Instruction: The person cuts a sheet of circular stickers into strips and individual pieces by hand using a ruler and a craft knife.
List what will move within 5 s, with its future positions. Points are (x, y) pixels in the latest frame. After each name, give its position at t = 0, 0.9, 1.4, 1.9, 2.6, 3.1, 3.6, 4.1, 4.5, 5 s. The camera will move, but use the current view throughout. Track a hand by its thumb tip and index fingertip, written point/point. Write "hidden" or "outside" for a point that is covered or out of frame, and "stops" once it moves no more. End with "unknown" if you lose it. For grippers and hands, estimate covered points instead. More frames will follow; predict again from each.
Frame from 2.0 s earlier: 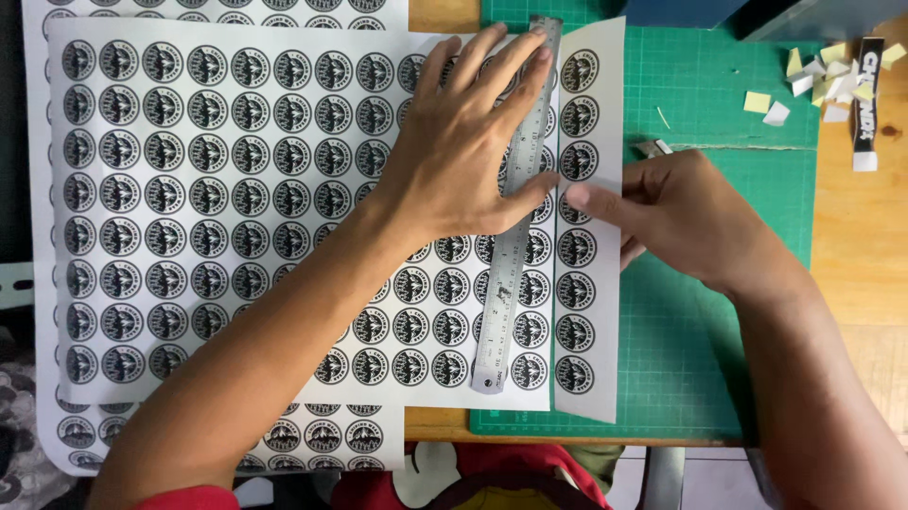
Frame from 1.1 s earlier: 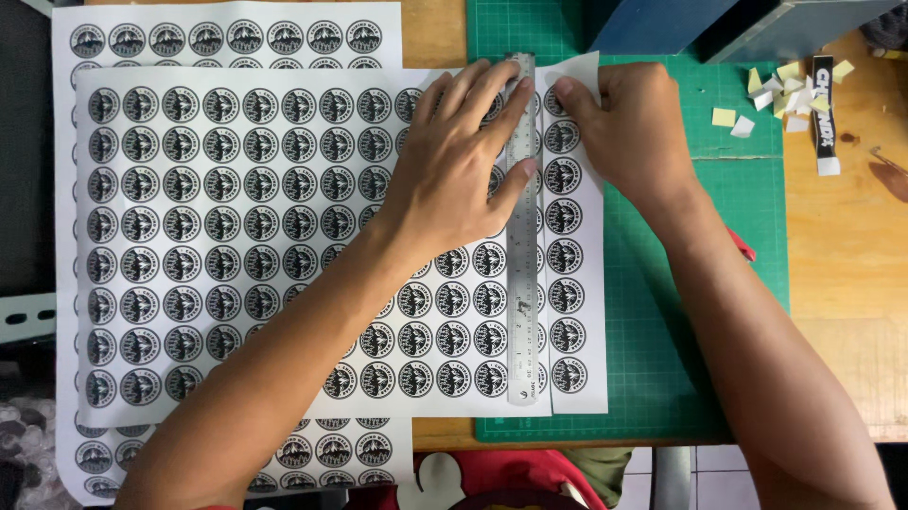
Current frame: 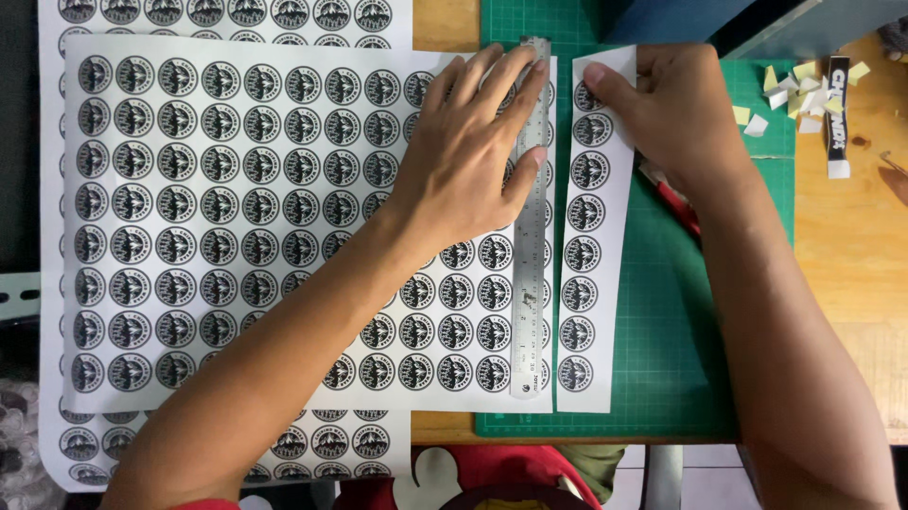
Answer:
steel ruler: (531, 218) (531, 259) stops
strip of round stickers: (593, 231) (588, 299) (581, 307) (581, 310) (570, 309) stops
left hand: (542, 153)/(543, 68) (547, 151)/(519, 173) (540, 133)/(501, 165) (539, 132)/(501, 164) (535, 129)/(494, 163) (533, 127)/(490, 161) (535, 126)/(490, 161) (535, 128)/(493, 162) (538, 131)/(499, 164) (532, 140)/(504, 166)
right hand: (585, 71)/(608, 108) (576, 151)/(569, 159) (569, 151)/(559, 155) (568, 151)/(560, 158) (572, 143)/(569, 163) stops

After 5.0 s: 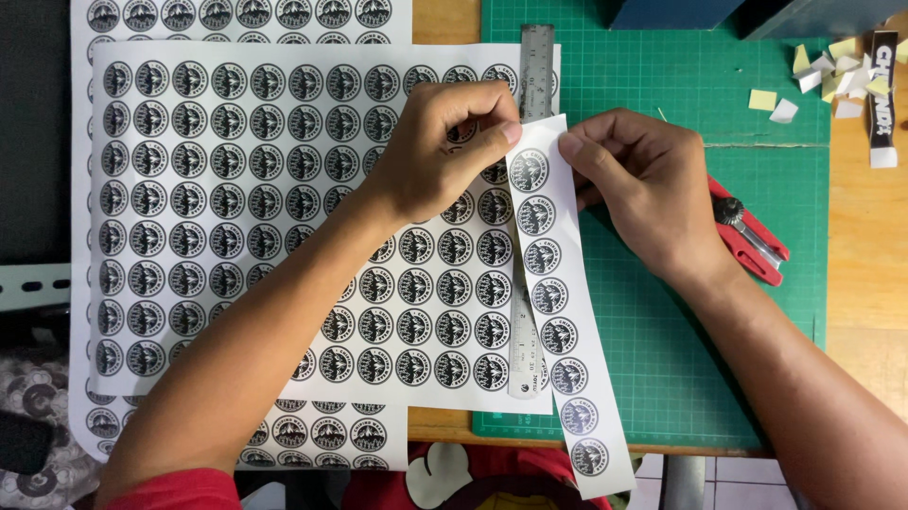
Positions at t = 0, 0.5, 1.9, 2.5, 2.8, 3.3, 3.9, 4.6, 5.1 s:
strip of round stickers: (563, 307) (563, 307) (628, 295) (559, 314) (536, 289) (438, 250) (429, 155) (443, 177) (425, 177)
left hand: (519, 131)/(493, 158) (519, 133)/(492, 157) (532, 159)/(507, 172) (532, 138)/(507, 158) (555, 161)/(520, 157) (535, 198)/(545, 193) (572, 201)/(557, 212) (559, 223)/(542, 237) (553, 207)/(536, 224)
right hand: (566, 138)/(565, 156) (564, 136)/(564, 155) (586, 144)/(582, 143) (576, 158)/(582, 169) (592, 134)/(602, 147) (596, 229)/(598, 238) (592, 241)/(591, 243) (644, 167)/(575, 209) (613, 241)/(588, 240)

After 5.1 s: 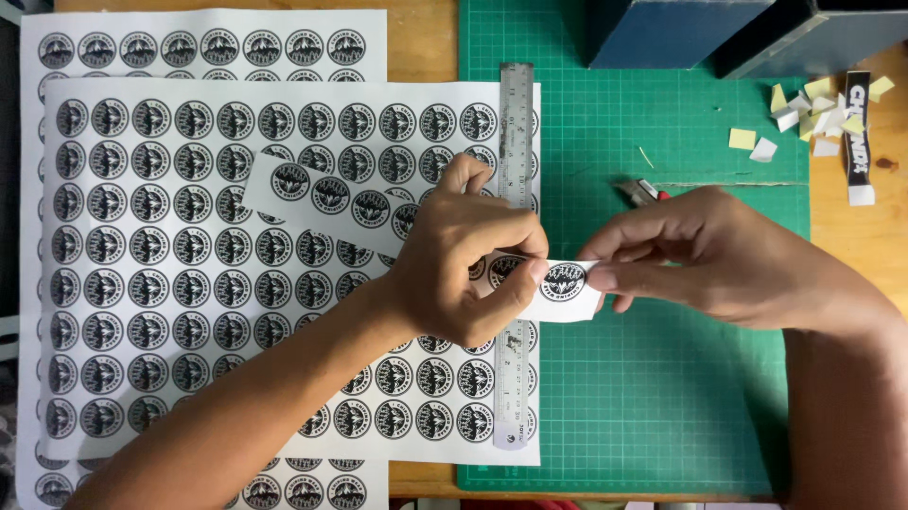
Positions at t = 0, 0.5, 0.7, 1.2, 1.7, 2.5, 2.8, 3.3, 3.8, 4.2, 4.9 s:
left hand: (538, 267)/(520, 279) (532, 268)/(520, 282) (535, 266)/(520, 280) (532, 257)/(521, 271) (535, 251)/(520, 270) (534, 256)/(522, 270) (532, 257)/(522, 272) (531, 258)/(522, 272) (530, 256)/(522, 270) (530, 258)/(522, 272) (537, 243)/(540, 201)
right hand: (600, 289)/(574, 284) (594, 271)/(573, 275) (591, 269)/(573, 274) (592, 252)/(576, 262) (605, 256)/(588, 266) (598, 259)/(582, 268) (597, 260)/(581, 267) (599, 260)/(582, 266) (598, 259)/(584, 266) (598, 256)/(582, 265) (618, 230)/(628, 238)

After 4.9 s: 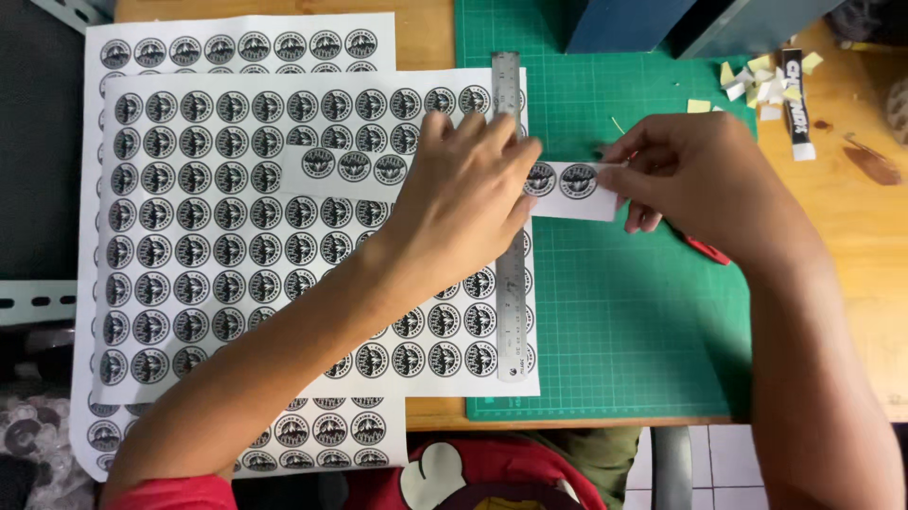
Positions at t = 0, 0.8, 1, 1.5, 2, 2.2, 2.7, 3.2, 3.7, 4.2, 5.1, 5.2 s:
steel ruler: (511, 248) (511, 248) (530, 206) (555, 200) (551, 207) (602, 218) (637, 222) (639, 226) (633, 232) (575, 261) (564, 267) (565, 267)
strip of round stickers: (404, 176) (383, 157) (368, 149) (370, 222) (392, 251) (436, 272) (536, 308) (519, 297) (477, 292) (483, 248) (447, 236) (439, 235)
red craft knife: (698, 244) (569, 239) (537, 251) (568, 215) (579, 221) (652, 226) (703, 258) (710, 262) (702, 267) (621, 318) (592, 348) (592, 343)
left hand: (528, 196)/(528, 158) (482, 133)/(483, 127) (461, 123)/(463, 117) (444, 161)/(447, 156) (439, 189)/(461, 181) (451, 204)/(480, 178) (522, 232)/(547, 201) (508, 228)/(538, 197) (505, 234)/(552, 212) (483, 223)/(527, 218) (551, 220)/(555, 183) (548, 221)/(555, 179)
right hand: (595, 180)/(604, 187) (526, 252)/(569, 227) (516, 257)/(566, 221) (561, 243)/(585, 206) (569, 252)/(587, 249) (619, 263)/(646, 272) (652, 274)/(671, 287) (652, 280)/(660, 268) (649, 286)/(655, 281) (585, 316)/(592, 260) (573, 354)/(576, 273) (575, 347)/(575, 274)

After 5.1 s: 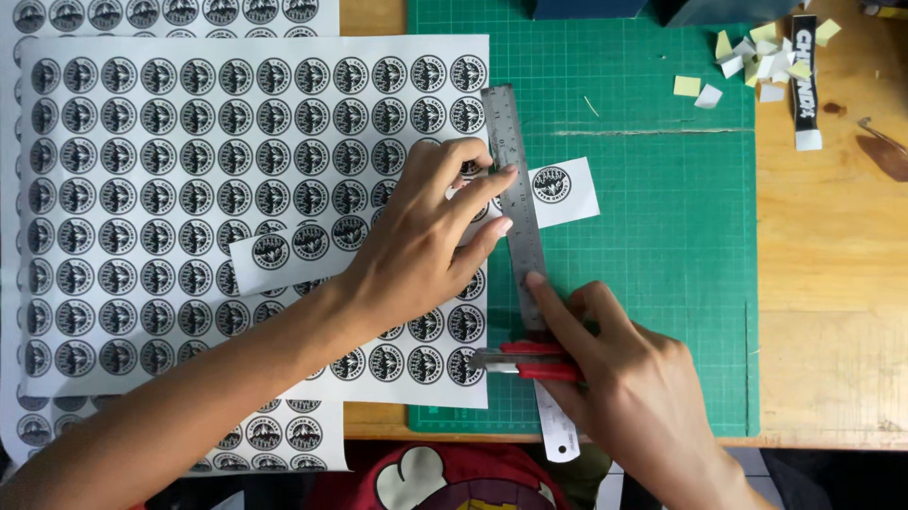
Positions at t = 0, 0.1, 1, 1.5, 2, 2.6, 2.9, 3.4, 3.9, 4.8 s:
steel ruler: (529, 266) (528, 265) (520, 241) (520, 243) (522, 243) (523, 249) (527, 263) (532, 267) (532, 263) (533, 244)
strip of round stickers: (383, 235) (376, 233) (392, 219) (391, 221) (389, 218) (386, 224) (385, 229) (385, 229) (388, 228) (397, 221)
red craft knife: (546, 361) (545, 356) (551, 368) (551, 368) (551, 367) (558, 368) (629, 281) (676, 167) (590, 153) (586, 157)
left hand: (506, 218)/(509, 176) (504, 218)/(511, 172) (533, 253)/(511, 169) (539, 270)/(510, 175) (537, 271)/(510, 170) (536, 268)/(512, 180) (535, 274)/(512, 196) (554, 293)/(513, 200) (550, 284)/(513, 196) (557, 275)/(520, 184)
right hand: (527, 366)/(534, 277) (527, 360)/(531, 279) (520, 319)/(526, 276) (519, 322)/(523, 276) (522, 323)/(523, 274) (533, 345)/(528, 284) (613, 331)/(623, 246) (631, 213)/(673, 145) (563, 194)/(589, 135) (565, 193)/(589, 147)

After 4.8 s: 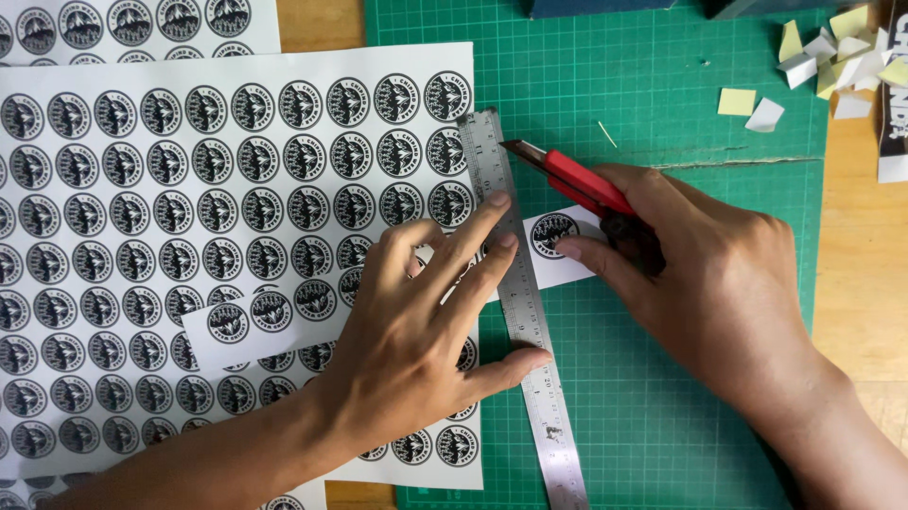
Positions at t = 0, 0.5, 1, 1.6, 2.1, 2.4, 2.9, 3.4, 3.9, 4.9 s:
steel ruler: (525, 319) (525, 317) (525, 317) (525, 320) (529, 325) (529, 333) (526, 334) (521, 341) (517, 342) (520, 327)
red craft knife: (593, 195) (594, 194) (592, 193) (593, 194) (598, 192) (599, 190) (621, 185) (561, 283) (553, 293) (555, 319)
left hand: (555, 354)/(507, 243) (555, 355)/(507, 245) (556, 352)/(507, 240) (555, 352)/(507, 240) (558, 352)/(508, 240) (559, 364)/(510, 240) (561, 373)/(512, 244) (553, 375)/(502, 254) (545, 370)/(504, 251) (548, 370)/(507, 256)
right hand: (566, 240)/(598, 182) (563, 242)/(596, 181) (563, 243)/(597, 181) (565, 243)/(596, 181) (566, 242)/(598, 173) (568, 239)/(600, 168) (593, 238)/(625, 122) (564, 331)/(566, 238) (585, 330)/(543, 237) (586, 400)/(562, 314)

